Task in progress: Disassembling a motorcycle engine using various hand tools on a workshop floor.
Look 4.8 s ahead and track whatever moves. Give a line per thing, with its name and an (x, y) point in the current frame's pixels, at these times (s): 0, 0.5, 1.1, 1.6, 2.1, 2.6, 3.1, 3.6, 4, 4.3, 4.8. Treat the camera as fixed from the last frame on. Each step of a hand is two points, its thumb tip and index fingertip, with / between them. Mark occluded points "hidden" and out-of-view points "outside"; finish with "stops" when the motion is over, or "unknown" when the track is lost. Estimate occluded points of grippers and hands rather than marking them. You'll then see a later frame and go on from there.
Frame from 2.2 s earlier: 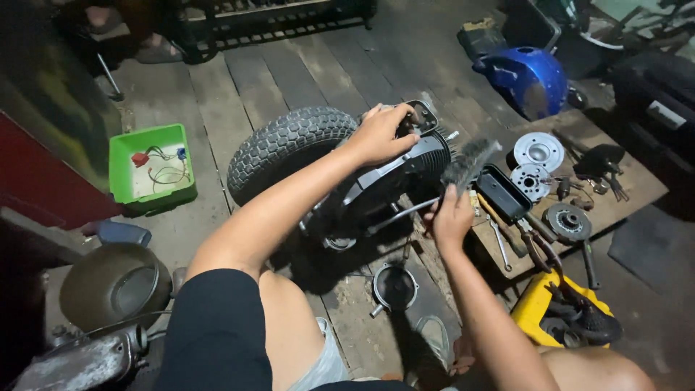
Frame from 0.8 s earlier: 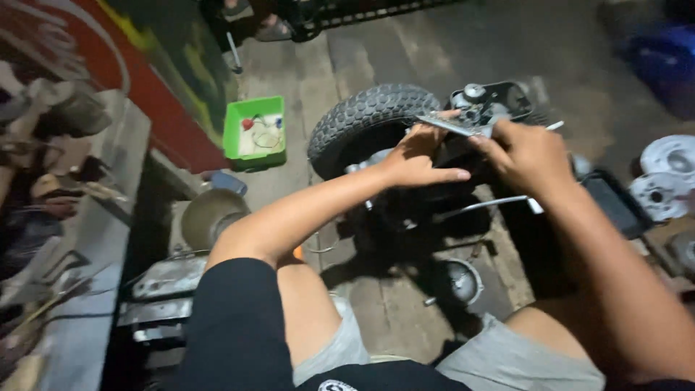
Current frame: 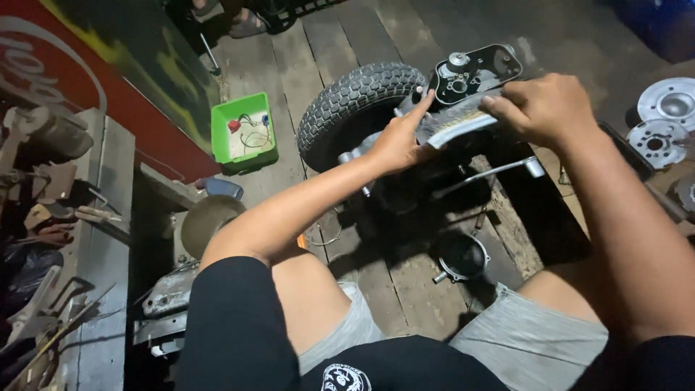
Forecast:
wire brush with red handle: (478, 119) (506, 123) (497, 129) (470, 140) (499, 129) (485, 132) (470, 141) (486, 134) (483, 135) (470, 142) (499, 127)
left hand: (437, 149)/(431, 91) (431, 155)/(430, 110) (438, 174)/(437, 107) (436, 172)/(432, 110) (434, 173)/(430, 112) (436, 172)/(429, 110) (432, 171)/(426, 112) stops
right hand: (487, 100)/(511, 107) (519, 101)/(543, 109) (513, 117)/(535, 124) (492, 126)/(511, 130) (515, 107)/(546, 133) (503, 106)/(534, 134) (492, 120)/(516, 137) (504, 109)/(536, 140) (496, 111)/(526, 137) (488, 118)/(520, 139) (522, 104)/(548, 125)

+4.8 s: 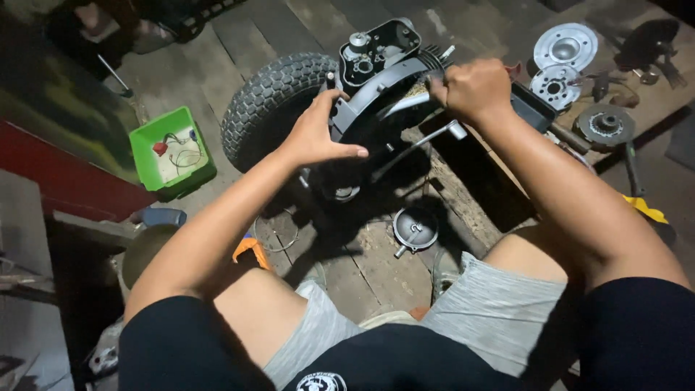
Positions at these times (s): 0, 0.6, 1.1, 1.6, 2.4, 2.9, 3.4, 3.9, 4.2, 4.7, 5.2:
wire brush with red handle: (419, 99) (398, 114) (419, 98) (393, 122) (394, 123) (418, 104) (395, 120) (409, 107) (403, 116) (424, 100) (428, 100)
right hand: (434, 73)/(461, 88) (413, 97)/(436, 98) (431, 82)/(457, 86) (414, 106)/(435, 110) (411, 104)/(431, 102) (436, 90)/(460, 93) (414, 101)/(433, 106) (428, 90)/(448, 90) (425, 96)/(443, 101) (440, 74)/(468, 93) (442, 76)/(464, 94)

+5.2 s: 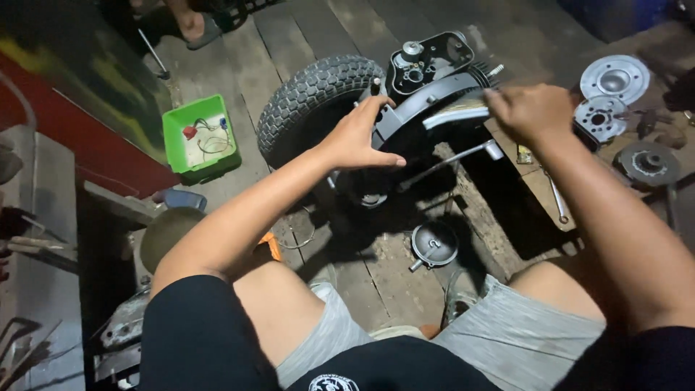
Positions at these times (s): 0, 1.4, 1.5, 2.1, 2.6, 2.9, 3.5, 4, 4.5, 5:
wire brush with red handle: (469, 111) (476, 136) (476, 133) (477, 125) (472, 115) (460, 139) (463, 127) (504, 84) (487, 81) (504, 116)
left hand: (398, 162)/(391, 102) (458, 122)/(453, 87) (464, 121)/(466, 84) (456, 101)/(464, 89) (462, 86)/(471, 68) (473, 69)/(473, 53) (481, 45)/(476, 45) (500, 75)/(465, 73) (501, 70)/(471, 74) (523, 99)/(500, 104)
right hand: (488, 88)/(507, 108) (487, 146)/(486, 149) (490, 139)/(499, 149) (479, 142)/(488, 121) (466, 149)/(478, 124) (457, 165)/(470, 143) (459, 155)/(471, 130) (489, 109)/(518, 72) (469, 123)/(492, 87) (510, 138)/(515, 109)

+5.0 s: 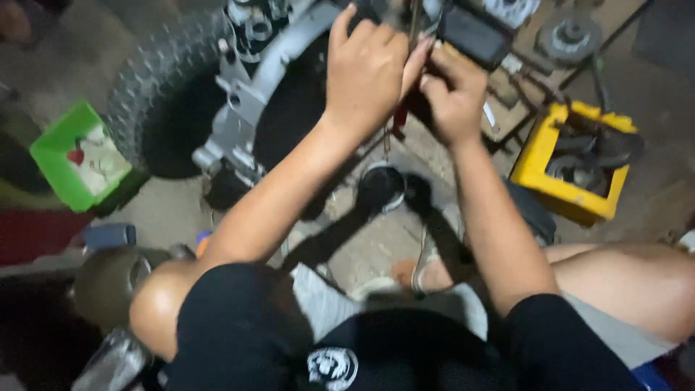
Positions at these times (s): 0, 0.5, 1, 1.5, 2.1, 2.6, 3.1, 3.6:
wire brush with red handle: (410, 60) (405, 139) (380, 161) (365, 168) (379, 175) (388, 167) (416, 142) (443, 45)
round metal clutch cover: (381, 187) (381, 187) (391, 193) (402, 190) (461, 106) (502, 36) (486, 43) (477, 43)
left hand: (424, 38)/(400, 49) (403, 160)/(394, 167) (377, 176)/(365, 177) (367, 172)/(360, 175) (378, 179)/(374, 183) (388, 173)/(382, 177) (413, 155)/(412, 159) (448, 68)/(442, 66)
right hand: (427, 82)/(424, 45) (422, 161)/(412, 157) (410, 188)/(421, 187) (421, 176)/(423, 170) (498, 90)/(499, 74) (540, 20)/(544, 26) (518, 24)/(519, 17) (506, 22)/(514, 19)

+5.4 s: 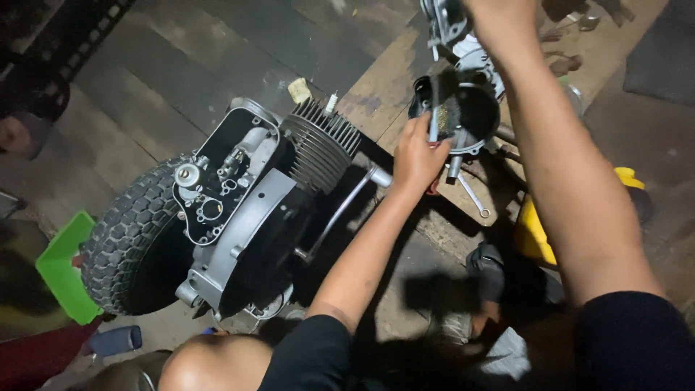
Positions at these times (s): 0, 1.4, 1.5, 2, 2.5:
wire brush with red handle: (437, 128) hidden hidden (390, 266) hidden
small metal gear selector housing: hidden (389, 252) (392, 256) (451, 225) (452, 222)
left hand: (449, 143)/(429, 113) (385, 269)/(383, 261) (376, 248)/(387, 246) (424, 198)/(464, 200) (423, 193)/(459, 185)

